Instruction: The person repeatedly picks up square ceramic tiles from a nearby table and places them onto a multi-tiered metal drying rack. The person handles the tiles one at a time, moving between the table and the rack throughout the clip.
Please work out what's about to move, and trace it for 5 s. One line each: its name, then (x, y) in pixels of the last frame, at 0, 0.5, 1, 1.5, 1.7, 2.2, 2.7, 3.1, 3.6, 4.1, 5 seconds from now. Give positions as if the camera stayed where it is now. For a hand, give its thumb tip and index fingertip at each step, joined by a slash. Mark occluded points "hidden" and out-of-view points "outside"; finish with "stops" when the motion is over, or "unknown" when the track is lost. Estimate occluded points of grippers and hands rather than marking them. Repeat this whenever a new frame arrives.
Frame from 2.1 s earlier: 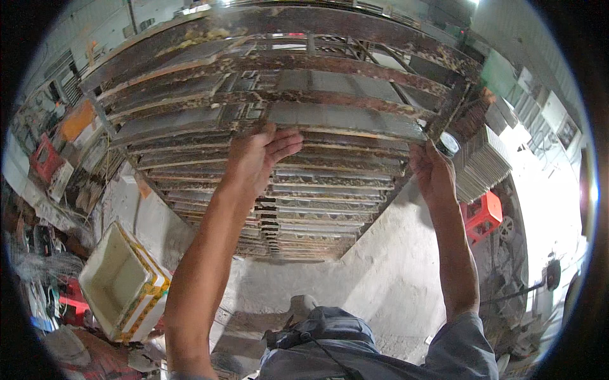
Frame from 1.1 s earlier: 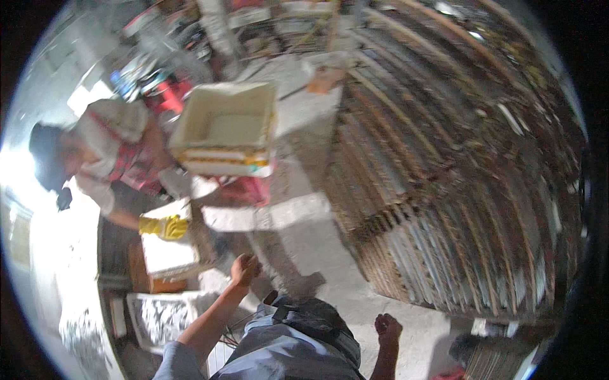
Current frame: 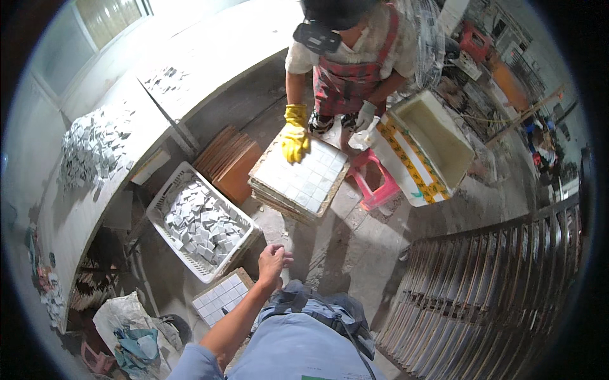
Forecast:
square white mosaic tile board: (300, 171) (300, 171) (300, 171) (300, 171) (302, 170) (301, 173) (302, 174) (306, 176) (307, 174) (305, 178) (441, 279)
left hand: (281, 249)/(284, 247) (246, 261)/(249, 259) (259, 244)/(261, 244) (303, 219)/(301, 222) (305, 211)/(300, 214) (310, 211)/(301, 212) (307, 210)/(305, 210) (303, 214)/(300, 216) (294, 213)/(302, 209) (272, 221)/(283, 220) (383, 258)/(381, 254)
right hand: (372, 341)/(369, 342) (399, 254)/(397, 255) (336, 218)/(335, 212) (327, 187)/(330, 176) (339, 172)/(345, 160) (348, 157)/(353, 153) (350, 160)/(355, 159) (352, 151)/(355, 160) (347, 146)/(346, 158) (358, 151)/(353, 169) (442, 356)/(424, 363)

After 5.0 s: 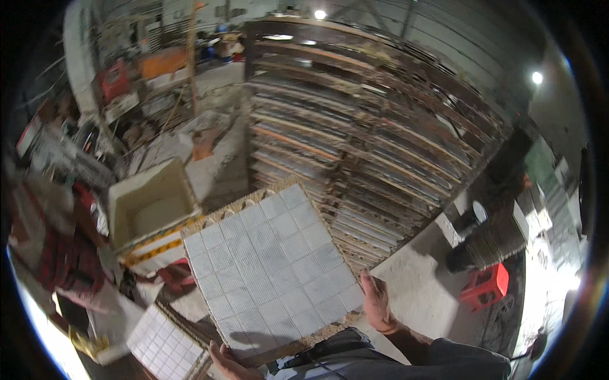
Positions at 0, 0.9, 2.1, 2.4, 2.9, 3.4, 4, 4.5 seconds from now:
square white mosaic tile board: (271, 271) (423, 186) (429, 134) (431, 133) (422, 126) (414, 128) hidden hidden
left hand: (229, 347)/(230, 336) (338, 183)/(343, 185) (385, 99)/(387, 109) (386, 108)/(391, 112) (380, 103)/(380, 104) (328, 177)/(326, 184) (251, 368)/(253, 366) outside
right hand: (366, 272)/(370, 289) (492, 240)/(473, 247) (493, 166)/(479, 163) (488, 167)/(479, 167) (478, 153)/(469, 154) (435, 215)/(424, 218) (377, 290)/(379, 293) (340, 297)/(340, 298)

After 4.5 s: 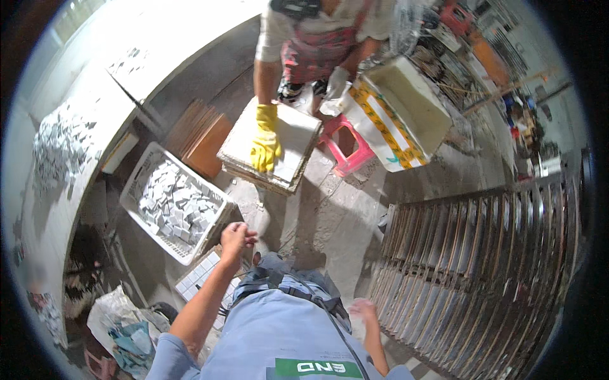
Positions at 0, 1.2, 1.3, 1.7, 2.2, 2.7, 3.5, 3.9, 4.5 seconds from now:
square white mosaic tile board: (273, 142) (273, 142) (273, 142) (274, 140) (277, 141) (277, 141) (276, 151) (282, 157) (281, 155)
left hand: (246, 225)/(250, 225) (218, 191)/(215, 189) (219, 186)/(215, 184) (228, 158)/(224, 165) (226, 157)/(228, 163) (225, 157)/(227, 165) (222, 156)/(225, 164) (236, 164)/(241, 173) (234, 154)/(239, 167)
right hand: (361, 302)/(360, 302) (290, 194)/(289, 192) (283, 191)/(282, 189) (229, 153)/(223, 143) (229, 155)/(228, 150) (227, 153)/(226, 149) (256, 170)/(250, 158) (323, 173)/(322, 179) (332, 162)/(323, 171)

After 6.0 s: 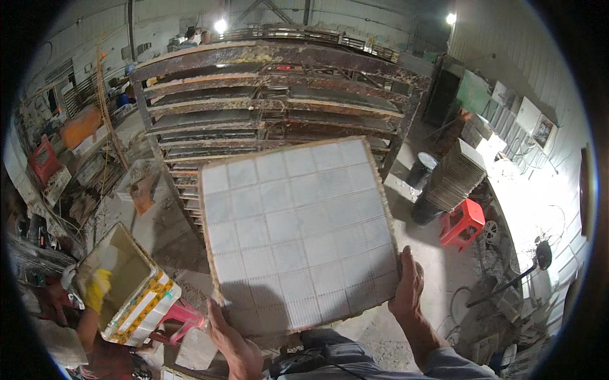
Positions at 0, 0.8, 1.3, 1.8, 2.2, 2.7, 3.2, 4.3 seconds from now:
square white mosaic tile board: (300, 234) (356, 139) (362, 110) (352, 86) (355, 83) (349, 85) hidden hidden
left hand: (233, 321)/(207, 297) (269, 161)/(282, 171) (288, 92)/(290, 104) (285, 62)/(284, 72) (292, 76)/(302, 89) (302, 70)/(304, 77) (295, 74)/(298, 88) outside
right hand: (391, 276)/(404, 250) (443, 163)/(427, 170) (447, 124)/(432, 127) (418, 91)/(408, 94) (426, 104)/(411, 108) (413, 108)/(408, 98) (408, 113)/(405, 103) (287, 327)/(286, 327)

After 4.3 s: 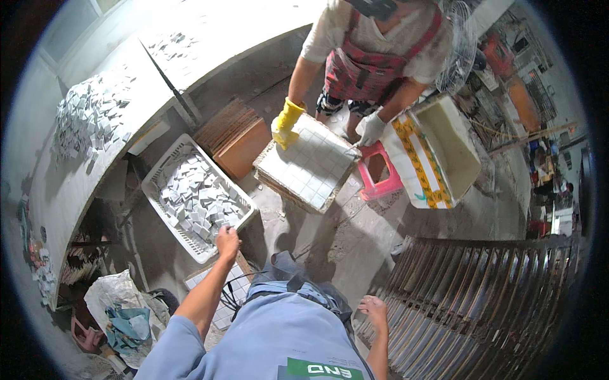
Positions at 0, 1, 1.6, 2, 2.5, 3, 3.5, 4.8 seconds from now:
left hand: (232, 229)/(232, 227) (210, 229)/(213, 233) (219, 222)/(222, 226) (217, 235)/(221, 238) (224, 239)/(228, 241) (271, 232)/(274, 232) (265, 217)/(266, 217) (264, 171)/(265, 168)
right hand: (367, 300)/(365, 297) (369, 260)/(365, 261) (360, 289)/(357, 287) (366, 283)/(363, 284) (378, 267)/(374, 268) (371, 228)/(368, 228) (310, 207)/(310, 204) (255, 162)/(257, 162)

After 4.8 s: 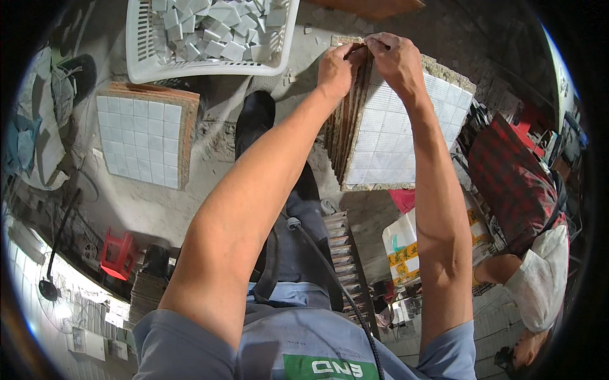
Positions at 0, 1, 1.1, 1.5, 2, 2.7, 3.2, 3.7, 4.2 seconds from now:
square white mosaic tile board: (404, 128) (380, 141) (379, 143) (385, 156) (373, 156) (371, 183) (328, 247) (299, 349) outside
left hand: (358, 51)/(361, 48) (340, 47)/(335, 51) (337, 61)/(329, 63) (421, 111)/(430, 100) (420, 113)/(430, 107) (438, 147)/(411, 117) (378, 189)/(385, 160) (343, 363)/(360, 350) outside
right hand: (375, 40)/(373, 40) (307, 116)/(303, 115) (297, 129)/(295, 126) (291, 150)/(292, 150) (304, 158)/(300, 148) (314, 231)/(310, 208) (261, 268)/(267, 268) (234, 355)/(242, 360) outside

